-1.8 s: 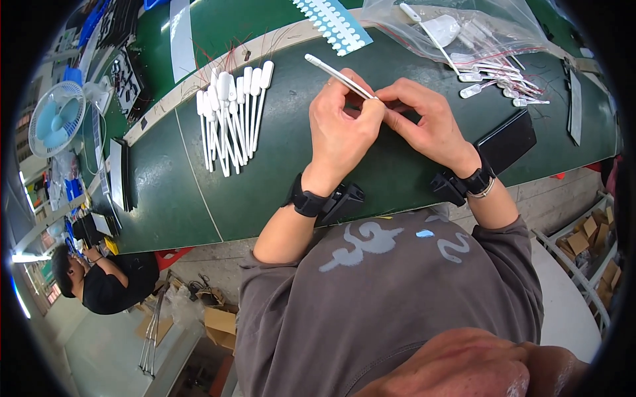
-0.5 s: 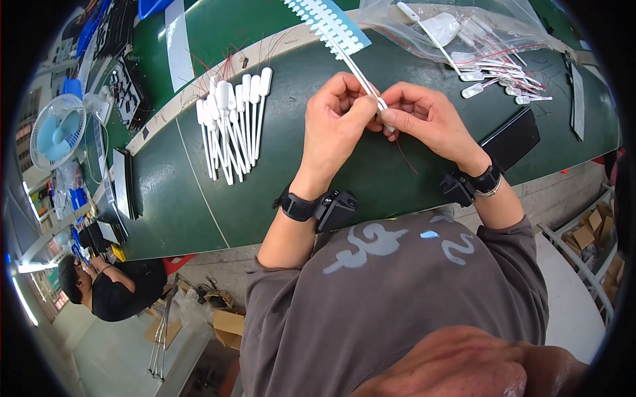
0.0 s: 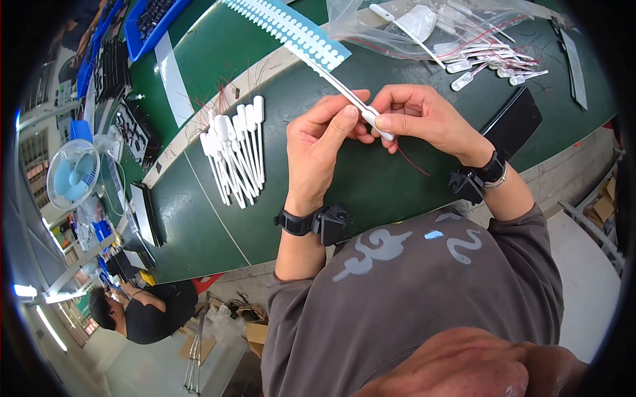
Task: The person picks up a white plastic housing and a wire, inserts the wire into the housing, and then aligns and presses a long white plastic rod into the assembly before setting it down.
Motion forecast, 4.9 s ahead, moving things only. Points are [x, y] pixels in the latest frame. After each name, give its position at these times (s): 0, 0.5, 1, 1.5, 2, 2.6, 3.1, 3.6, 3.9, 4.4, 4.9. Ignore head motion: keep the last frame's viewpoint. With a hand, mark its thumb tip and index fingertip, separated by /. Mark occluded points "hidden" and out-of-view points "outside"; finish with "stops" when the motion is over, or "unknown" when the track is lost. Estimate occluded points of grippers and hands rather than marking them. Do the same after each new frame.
white plastic rod assembly with red wire: [347, 93] [342, 95] [340, 94] [339, 96] [336, 100] [334, 106] [334, 103] [374, 63] [384, 61] [389, 68] [399, 74]
left hand: [353, 110]/[364, 96] [357, 115]/[364, 102] [359, 112]/[363, 103] [355, 112]/[362, 102] [358, 111]/[358, 100] [359, 113]/[357, 102] [353, 115]/[347, 101] [375, 116]/[367, 92] [368, 112]/[362, 91] [367, 117]/[361, 94] [377, 120]/[375, 102]
right hand: [381, 120]/[375, 123] [381, 126]/[375, 129] [378, 126]/[378, 123] [380, 122]/[383, 113] [378, 122]/[378, 107] [377, 122]/[377, 108] [368, 131]/[371, 117] [379, 97]/[376, 91] [382, 95]/[373, 88] [385, 96]/[378, 94] [386, 102]/[385, 100]

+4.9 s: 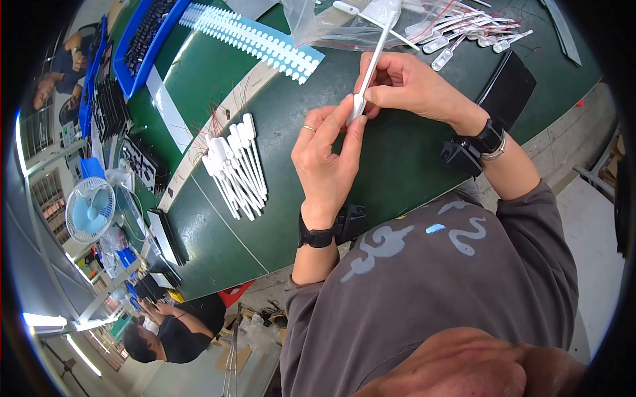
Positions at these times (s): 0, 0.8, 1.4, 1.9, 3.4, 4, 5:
white plastic rod assembly with red wire: [372, 67] [352, 95] [350, 97] [358, 99] [354, 98] [371, 77] [396, 96]
left hand: [359, 118]/[353, 100] [348, 122]/[344, 117] [347, 124]/[341, 120] [349, 126]/[344, 128] [345, 126]/[341, 120] [350, 115]/[337, 104] [363, 127]/[349, 118]
right hand: [363, 98]/[363, 96] [363, 119]/[363, 110] [360, 123]/[359, 114] [356, 122]/[358, 115] [354, 110]/[349, 107] [371, 86]/[357, 79] [374, 120]/[368, 106]

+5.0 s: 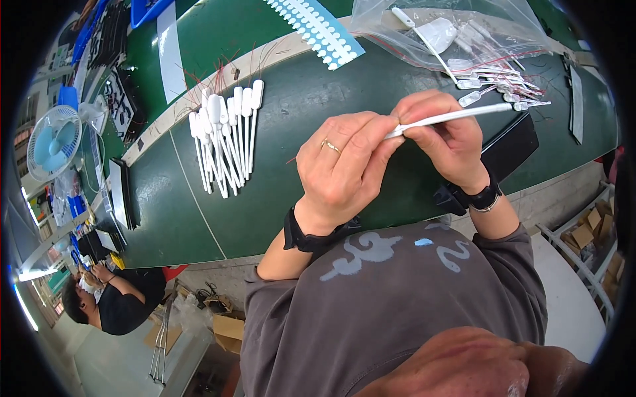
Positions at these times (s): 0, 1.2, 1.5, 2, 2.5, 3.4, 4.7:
white plastic rod assembly with red wire: [437, 119] [456, 134] [455, 135] [461, 125] [466, 137] [457, 119] [444, 110]
left hand: [393, 135]/[389, 122] [407, 149]/[394, 139] [411, 151]/[398, 142] [411, 146]/[396, 130] [420, 156]/[403, 139] [409, 138]/[394, 125] [398, 129]/[392, 111]
right hand: [406, 132]/[406, 117] [411, 156]/[410, 137] [418, 159]/[413, 138] [416, 146]/[405, 128] [426, 159]/[407, 142] [416, 142]/[403, 122] [424, 126]/[418, 110]

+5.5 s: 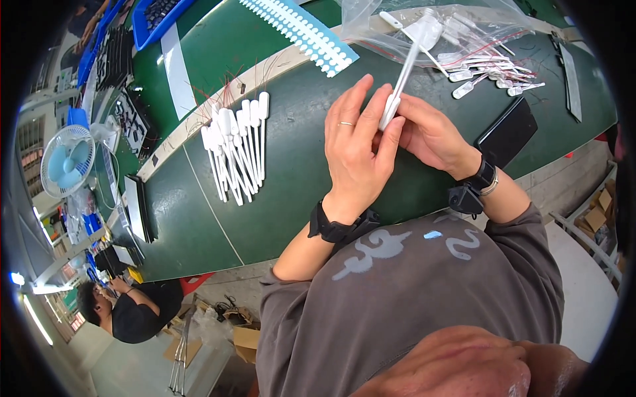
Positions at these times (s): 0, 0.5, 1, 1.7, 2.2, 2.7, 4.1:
white plastic rod assembly with red wire: [404, 74] [350, 101] [339, 97] [337, 98] [338, 97] [338, 108] [348, 119]
left hand: [397, 122]/[387, 96] [362, 110]/[364, 102] [355, 104]/[348, 89] [356, 103]/[334, 80] [362, 109]/[344, 83] [359, 111]/[346, 90] [378, 130]/[370, 115]
right hand: [400, 98]/[368, 107] [387, 101]/[379, 126] [383, 112]/[367, 115] [383, 108]/[371, 109] [382, 108]/[371, 108] [381, 117]/[372, 107] [392, 131]/[389, 127]

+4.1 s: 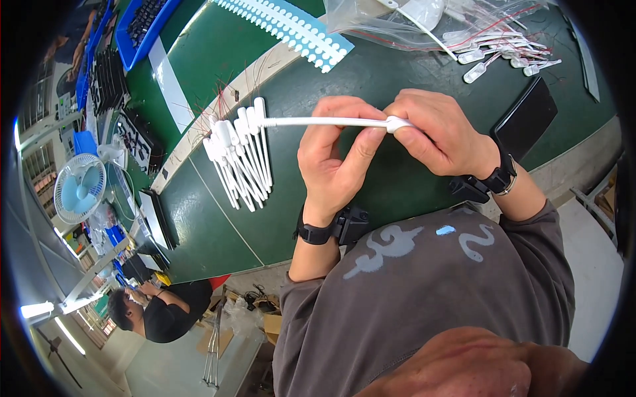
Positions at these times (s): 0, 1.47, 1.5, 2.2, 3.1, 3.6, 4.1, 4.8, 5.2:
white plastic rod assembly with red wire: [348, 122] [351, 136] [350, 114] [347, 103] [339, 124] [339, 127] [334, 110] [344, 91] [341, 100]
left hand: [383, 131]/[372, 114] [395, 139]/[385, 123] [397, 138]/[386, 121] [377, 115]/[379, 99] [382, 127]/[374, 110] [388, 130]/[382, 118] [276, 103]/[298, 90] [356, 95]/[360, 82] [366, 108]/[370, 97]
right hand: [398, 132]/[394, 126] [402, 138]/[392, 127] [403, 135]/[393, 127] [394, 100]/[407, 130] [390, 131]/[392, 120] [398, 134]/[395, 126] [386, 106]/[392, 140] [389, 94]/[407, 124] [390, 101]/[395, 135]

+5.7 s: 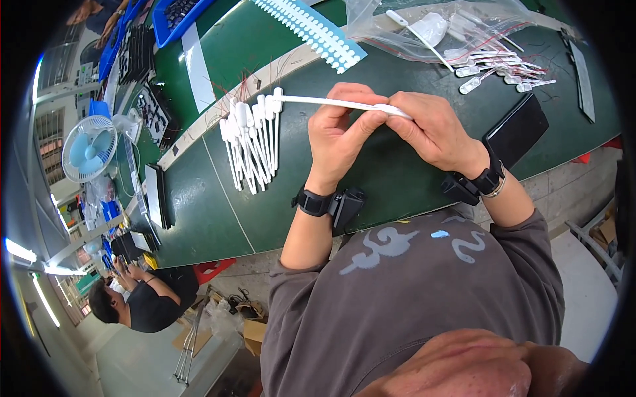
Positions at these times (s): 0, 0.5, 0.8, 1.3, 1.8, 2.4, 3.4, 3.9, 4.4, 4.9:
white plastic rod assembly with red wire: [348, 104] [346, 126] [347, 130] [348, 136] [350, 142] [354, 80] [350, 91] [351, 89] [356, 126] [351, 115]
left hand: [379, 111]/[377, 101] [396, 135]/[385, 116] [397, 134]/[385, 117] [394, 131]/[379, 114] [395, 128]/[381, 116] [372, 102]/[381, 89] [372, 107]/[379, 93] [374, 107]/[382, 98] [397, 140]/[390, 122] [394, 133]/[386, 120]
right hand: [391, 122]/[391, 116] [394, 135]/[392, 124] [391, 137]/[389, 123] [395, 127]/[388, 109] [393, 130]/[386, 116] [397, 93]/[392, 118] [391, 122]/[394, 117] [391, 122]/[397, 119] [397, 145]/[403, 143] [394, 139]/[404, 143]

